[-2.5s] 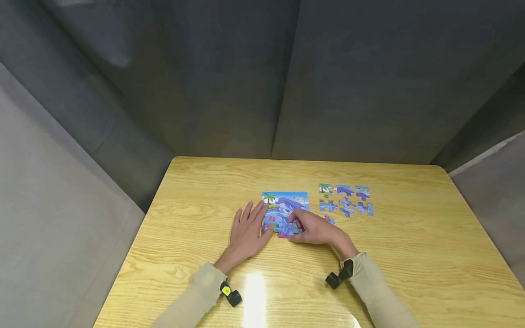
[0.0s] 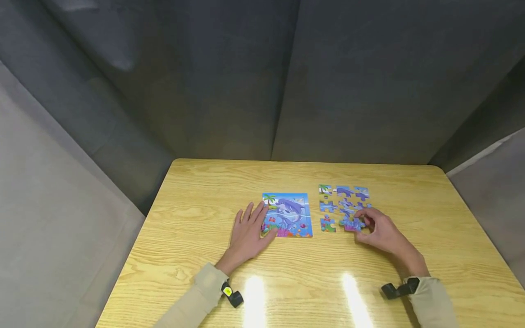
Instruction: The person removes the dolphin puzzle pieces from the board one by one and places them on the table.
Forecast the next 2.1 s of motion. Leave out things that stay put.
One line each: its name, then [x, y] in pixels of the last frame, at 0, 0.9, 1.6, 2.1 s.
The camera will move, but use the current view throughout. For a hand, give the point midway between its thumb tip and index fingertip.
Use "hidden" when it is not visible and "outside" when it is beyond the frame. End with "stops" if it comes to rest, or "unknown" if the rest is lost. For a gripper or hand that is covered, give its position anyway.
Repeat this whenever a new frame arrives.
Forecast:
right hand: [360, 225] [357, 227] [352, 227] [326, 230]

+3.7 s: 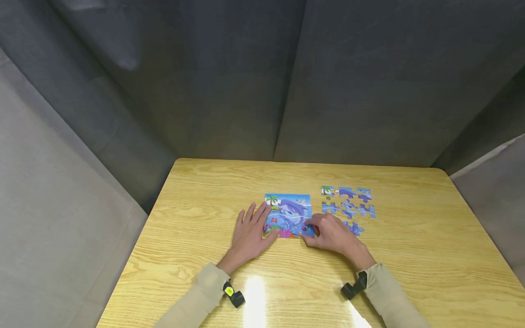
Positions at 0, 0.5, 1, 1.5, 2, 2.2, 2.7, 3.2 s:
blue corner puzzle piece with red fish: [307, 231] [305, 233] [306, 237] [318, 233] [340, 230] [349, 228] [370, 225] [374, 228]
right hand: [310, 230] [311, 234] [314, 237] [330, 234] [352, 231] [360, 230] [378, 228] [380, 230]

